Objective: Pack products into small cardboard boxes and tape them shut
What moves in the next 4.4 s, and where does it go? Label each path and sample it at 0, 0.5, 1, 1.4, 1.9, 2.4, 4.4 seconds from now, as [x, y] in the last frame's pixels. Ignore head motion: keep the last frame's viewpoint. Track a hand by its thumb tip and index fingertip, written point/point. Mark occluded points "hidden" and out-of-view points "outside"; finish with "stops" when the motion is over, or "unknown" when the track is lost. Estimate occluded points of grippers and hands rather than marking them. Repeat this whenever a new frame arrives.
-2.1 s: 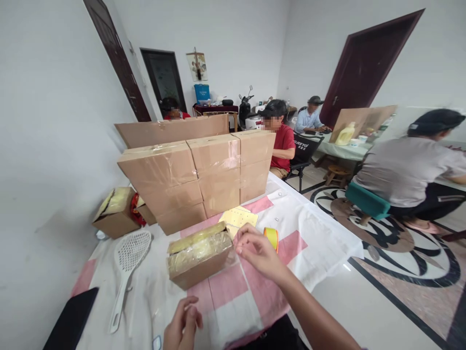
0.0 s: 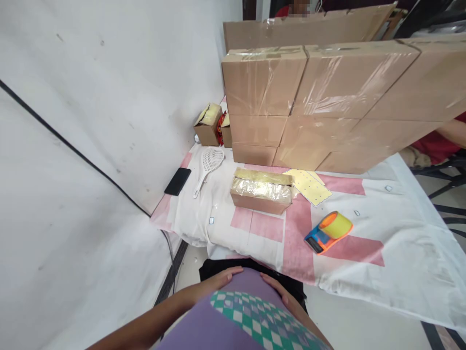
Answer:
small cardboard box with yellow tape: [261, 191] [261, 191] [261, 191] [261, 191] [259, 184] [252, 181] [408, 168]
small white and blue label: [211, 221] [211, 221] [210, 221] [245, 237] hidden hidden hidden
left hand: [231, 275]/[241, 271] [233, 278]/[244, 272] [207, 221]/[211, 217] [243, 234]/[242, 236] [250, 178]/[238, 164] [246, 178]/[230, 166] [200, 139]/[197, 139]
right hand: [285, 292]/[264, 278] [277, 292]/[264, 278] [270, 284]/[263, 276] [267, 259]/[266, 246] [304, 205]/[298, 208] [281, 198]/[285, 182] [206, 135]/[214, 124]

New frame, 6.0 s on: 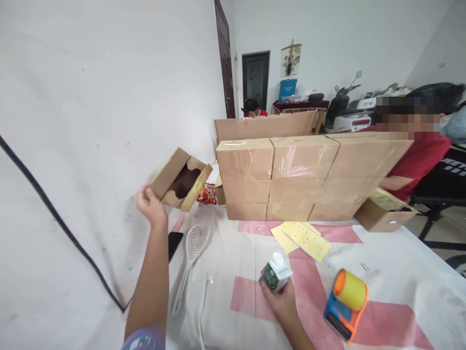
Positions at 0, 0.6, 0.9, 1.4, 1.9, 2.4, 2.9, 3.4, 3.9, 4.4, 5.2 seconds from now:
small cardboard box with yellow tape: [181, 181] [258, 269] [267, 275] [273, 273] [263, 278] [268, 281] [257, 286] [249, 281] [252, 284] [249, 280] [249, 272]
green and white drink carton: [277, 273] [319, 291] [265, 269] [266, 255] [265, 254] [254, 278] [252, 286] hidden hidden hidden hidden
left hand: [149, 190]/[151, 184] [254, 223]/[256, 225] [253, 226]/[255, 221] [247, 273]/[252, 258] [235, 298]/[241, 307] [246, 307]/[251, 314] [225, 273]/[215, 255] [243, 260]/[240, 240] [246, 281]/[254, 266] [258, 307]/[266, 287] [262, 292]/[264, 266]
right hand: [263, 279]/[270, 271] [301, 306]/[312, 273] [271, 282]/[271, 274] [274, 271]/[269, 256] [279, 268]/[266, 255] [264, 282]/[253, 269] [287, 274]/[278, 266] [261, 319]/[259, 290] outside/[241, 325] [366, 288]/[385, 290] [344, 298]/[337, 292]

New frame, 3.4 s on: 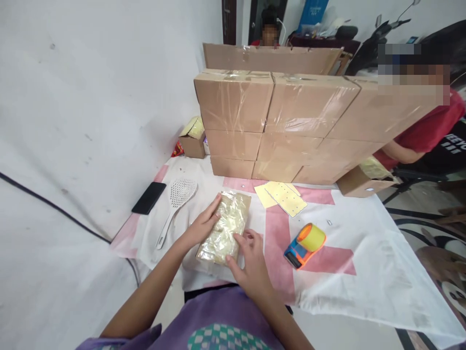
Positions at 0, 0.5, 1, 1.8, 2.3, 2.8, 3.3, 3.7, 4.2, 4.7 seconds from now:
small cardboard box with yellow tape: [224, 228] [227, 230] [225, 228] [226, 220] [225, 220] [225, 219] [225, 219] [228, 221] stops
orange and blue tape dispenser: [305, 246] [305, 246] [305, 246] [303, 252] [304, 259] [309, 258] [305, 256] [302, 257] [301, 256] [303, 260]
left hand: [220, 212]/[220, 194] [222, 229]/[231, 217] [230, 247]/[239, 234] [235, 237]/[241, 218] [237, 241]/[237, 228] [238, 239]/[238, 218] [240, 236]/[241, 218] [229, 248]/[233, 250] [266, 334]/[261, 331] outside
right hand: [230, 256]/[233, 236] [215, 282]/[210, 260] [326, 239]/[341, 241] [305, 244]/[301, 239] [306, 245]/[300, 237] [306, 246]/[299, 241] [305, 245]/[299, 241] [305, 244]/[300, 238] [305, 245]/[300, 237] [299, 247]/[298, 243]

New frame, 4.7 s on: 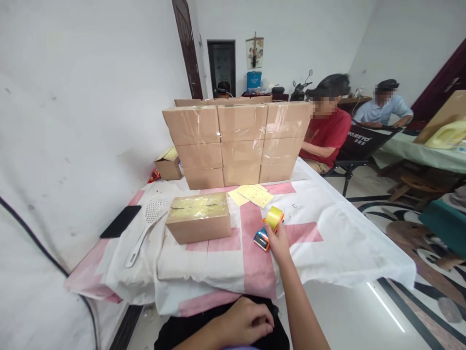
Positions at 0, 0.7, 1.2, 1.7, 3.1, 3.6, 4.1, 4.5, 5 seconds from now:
small cardboard box with yellow tape: [199, 217] [199, 217] [199, 217] [199, 217] [199, 217] [201, 215] [202, 216] [190, 221] [189, 224]
orange and blue tape dispenser: [269, 228] [251, 243] [255, 237] [303, 245] [266, 224] stops
left hand: [273, 334]/[275, 333] [247, 246]/[248, 252] [247, 259]/[247, 270] [157, 271]/[162, 269] [182, 245]/[176, 230] [208, 230]/[205, 211] [212, 231]/[211, 215] [200, 241]/[200, 228] [199, 247]/[199, 234]
right hand: [267, 222]/[268, 222] [254, 231]/[249, 235] [271, 223]/[264, 230] [314, 227]/[289, 232] [209, 207]/[213, 213] [212, 201]/[215, 204] [226, 190]/[229, 188] [220, 237]/[225, 202] [288, 203]/[287, 201]

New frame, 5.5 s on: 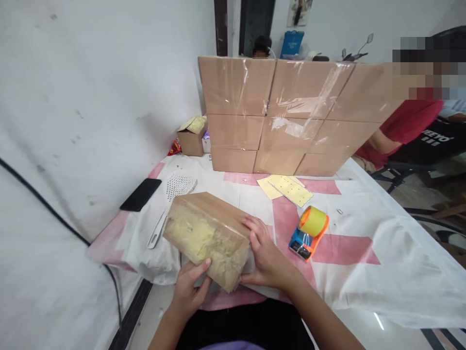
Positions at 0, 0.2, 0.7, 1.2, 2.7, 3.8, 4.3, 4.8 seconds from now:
small cardboard box with yellow tape: [208, 238] [226, 210] [251, 204] hidden [247, 194] [247, 194] [247, 194] [244, 202]
small white and blue label: hidden hidden [208, 155] [197, 155] [256, 227] [272, 219] [273, 226] [270, 220]
left hand: [208, 270]/[212, 260] [213, 258]/[217, 246] [202, 155]/[203, 152] [199, 157]/[197, 160] [254, 233]/[258, 236] [201, 171]/[201, 174] unknown
right hand: [235, 280]/[243, 226] [239, 251]/[261, 205] [247, 228]/[280, 205] unknown

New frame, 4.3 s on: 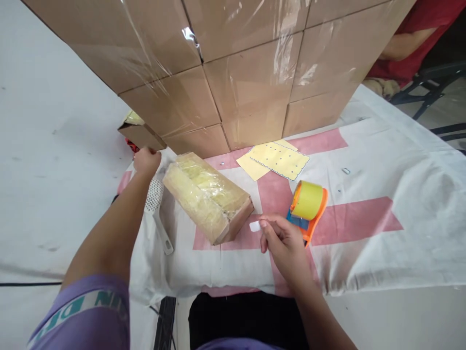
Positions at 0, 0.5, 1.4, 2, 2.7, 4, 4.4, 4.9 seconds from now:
small cardboard box with yellow tape: [208, 197] [214, 205] [197, 212] [420, 175] [379, 108] stops
small cardboard box with yellow tape: [140, 132] [140, 132] [140, 132] [140, 132] [140, 132] [128, 124] [126, 121] [20, 181]
red snack bag: [132, 145] [132, 145] [132, 145] [132, 145] [132, 145] [128, 134] [122, 137] [41, 194]
small white and blue label: [255, 226] [251, 218] hidden hidden [397, 113] stops
right hand: [263, 223]/[257, 227] [262, 227]/[252, 224] [222, 249]/[239, 206] [440, 224]/outside [306, 215]/[311, 184] [148, 147]/[153, 127] [147, 145]/[145, 126] [86, 221]/[61, 203]

